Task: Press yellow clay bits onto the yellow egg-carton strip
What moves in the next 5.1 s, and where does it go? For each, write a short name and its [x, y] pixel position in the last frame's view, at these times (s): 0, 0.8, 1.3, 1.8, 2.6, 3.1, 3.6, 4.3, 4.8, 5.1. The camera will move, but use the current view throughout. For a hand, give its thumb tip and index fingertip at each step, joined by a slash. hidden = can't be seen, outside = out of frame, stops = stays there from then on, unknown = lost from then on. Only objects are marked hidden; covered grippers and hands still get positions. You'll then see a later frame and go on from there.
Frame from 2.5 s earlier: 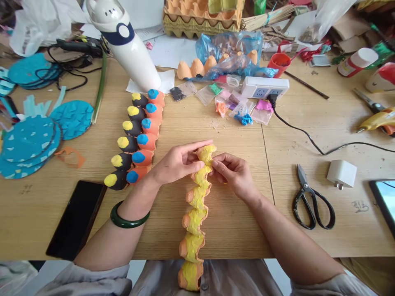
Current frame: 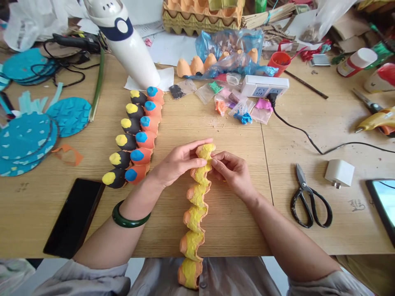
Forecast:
small piece of yellow clay: hidden hidden hidden hidden [224, 169] [218, 153] [215, 155] [214, 160] stops
left hand: [208, 161]/[213, 139] [208, 165]/[211, 143] [211, 161]/[215, 141] [207, 155]/[210, 135] [224, 169]/[221, 165] [210, 155]/[211, 155] [211, 157]/[213, 158] [218, 163]/[216, 156] [217, 162]/[218, 153] [214, 159]/[215, 157]
right hand: [211, 159]/[211, 163] [208, 163]/[207, 169] [210, 160]/[210, 165] [218, 152]/[214, 153] [244, 147]/[233, 139] [218, 157]/[214, 150] [219, 154]/[214, 155] [219, 155]/[217, 160] stops

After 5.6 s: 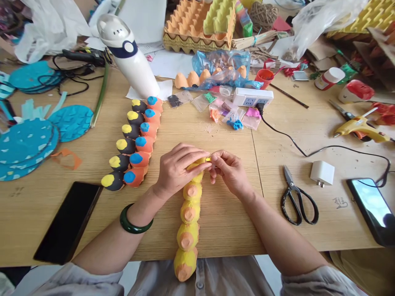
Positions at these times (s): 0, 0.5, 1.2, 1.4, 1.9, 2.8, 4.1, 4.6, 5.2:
small piece of yellow clay: [207, 160] [206, 160] [205, 158] [206, 160] [205, 160] [206, 159] [206, 159] [215, 156] [213, 157]
left hand: [209, 162]/[210, 156] [210, 163]/[210, 155] [210, 163]/[210, 155] [207, 161]/[211, 159] [207, 161]/[209, 159] [210, 163]/[211, 154] [207, 162]/[209, 156] [201, 153]/[203, 143] [199, 154]/[199, 144]

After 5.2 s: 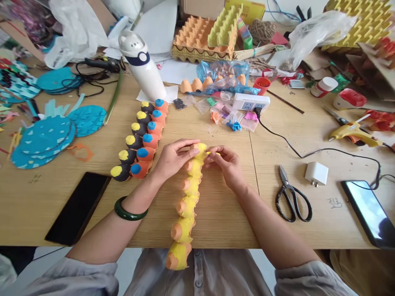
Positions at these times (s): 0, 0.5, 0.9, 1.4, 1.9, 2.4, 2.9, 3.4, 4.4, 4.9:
yellow clay-covered egg-carton strip: [188, 204] [177, 206] [177, 204] [176, 202] [176, 204] stops
small piece of yellow clay: [212, 153] [206, 158] [208, 155] [208, 157] [211, 160] [210, 161] [208, 161] [210, 161] [204, 157] [207, 155]
left hand: [200, 150]/[200, 142] [192, 151]/[197, 145] [194, 154]/[199, 146] [197, 153]/[203, 148] [198, 155]/[205, 148] [199, 157]/[205, 147] [199, 157]/[204, 148] [199, 158]/[206, 149] stops
right hand: [209, 151]/[210, 153] [204, 157]/[204, 158] [204, 156]/[204, 155] [201, 158]/[203, 156] [204, 162]/[201, 159] [204, 162]/[200, 160] [204, 163]/[199, 159] [205, 161]/[202, 160] [203, 159]/[204, 156] [210, 153]/[207, 154]

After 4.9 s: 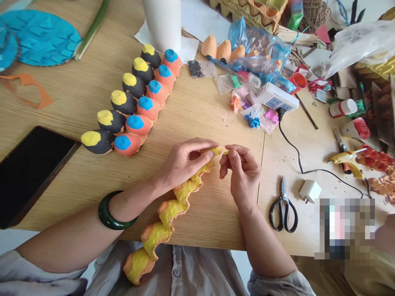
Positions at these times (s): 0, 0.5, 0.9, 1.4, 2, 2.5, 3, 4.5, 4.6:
yellow clay-covered egg-carton strip: [175, 207] [174, 207] [175, 208] [171, 211] [170, 213] [171, 212] [174, 214] [185, 209] [187, 207]
left hand: [218, 153]/[222, 146] [217, 149]/[218, 144] [217, 146]/[218, 143] [217, 147]/[215, 143] [217, 153]/[217, 144] [213, 151]/[219, 144] [216, 153]/[222, 142] [208, 143]/[212, 135] [206, 140]/[209, 133]
right hand: [230, 150]/[225, 151] [232, 148]/[226, 150] [223, 148]/[219, 160] [219, 151]/[212, 157] [220, 150]/[210, 161] [216, 153]/[211, 164] [219, 154]/[214, 168] [231, 146]/[223, 149] [230, 148]/[224, 143]

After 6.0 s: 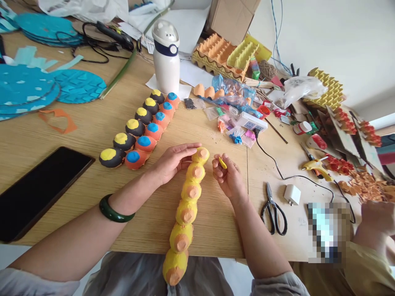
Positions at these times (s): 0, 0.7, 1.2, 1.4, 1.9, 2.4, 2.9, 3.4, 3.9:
yellow clay-covered egg-carton strip: [187, 210] [185, 209] [184, 207] [182, 205] [182, 207] [192, 204] [192, 203] [191, 206] [187, 204]
small piece of yellow clay: [222, 163] [221, 159] [220, 156] [218, 157] [212, 162] [212, 161] [214, 160] [216, 159] [213, 163]
left hand: [199, 150]/[201, 145] [196, 144]/[200, 143] [189, 141]/[196, 137] [188, 141]/[195, 137] [192, 139]/[200, 139] [196, 149]/[199, 139] [197, 148]/[200, 139] [200, 151]/[201, 141] [190, 140]/[197, 136]
right hand: [222, 154]/[216, 158] [220, 155]/[216, 155] [219, 158]/[218, 153] [216, 160]/[216, 154] [215, 157]/[211, 161] [213, 160]/[210, 159] [215, 158]/[212, 159] [214, 161]/[214, 156] [213, 159]/[209, 164]

